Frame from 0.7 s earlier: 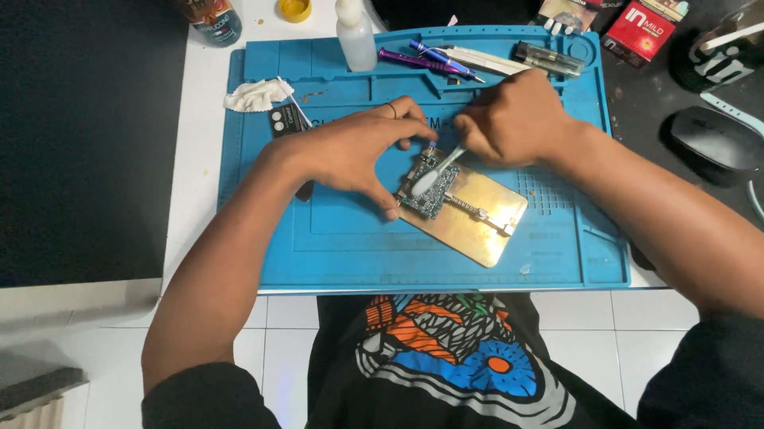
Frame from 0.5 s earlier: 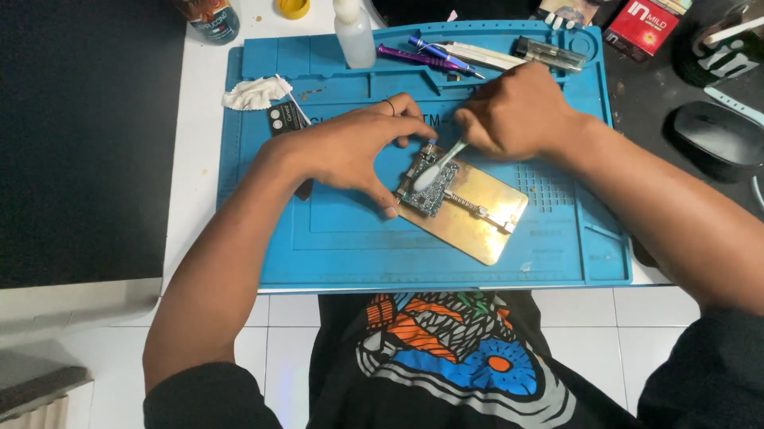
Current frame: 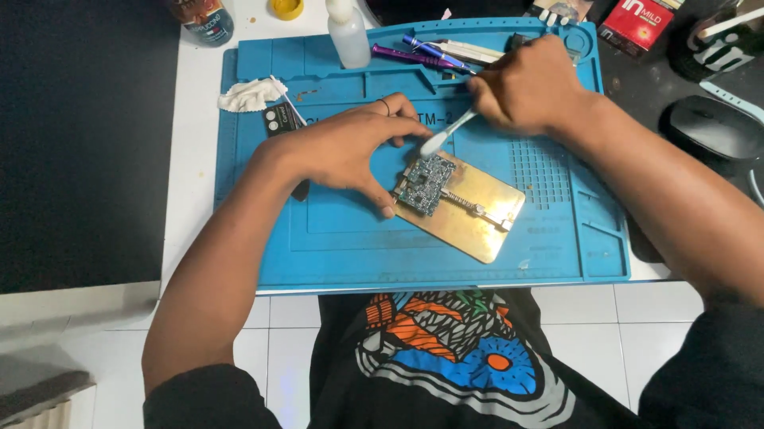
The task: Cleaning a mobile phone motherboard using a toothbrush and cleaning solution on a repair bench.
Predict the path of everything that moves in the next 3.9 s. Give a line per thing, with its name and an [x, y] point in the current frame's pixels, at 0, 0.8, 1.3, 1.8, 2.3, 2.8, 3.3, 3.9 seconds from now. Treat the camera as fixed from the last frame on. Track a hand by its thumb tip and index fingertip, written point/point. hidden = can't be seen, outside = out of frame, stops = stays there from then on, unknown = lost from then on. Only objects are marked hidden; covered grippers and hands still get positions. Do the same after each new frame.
pale green and white toothbrush: [450, 130] [437, 150] [451, 124] [444, 138] [430, 160] [431, 164] [428, 170] [445, 135]
right hand: [467, 96]/[504, 110] [457, 105]/[491, 118] [467, 89]/[504, 104] [462, 96]/[496, 111] [450, 109]/[484, 121] [452, 108]/[486, 120] [448, 113]/[483, 124] [462, 97]/[497, 110]

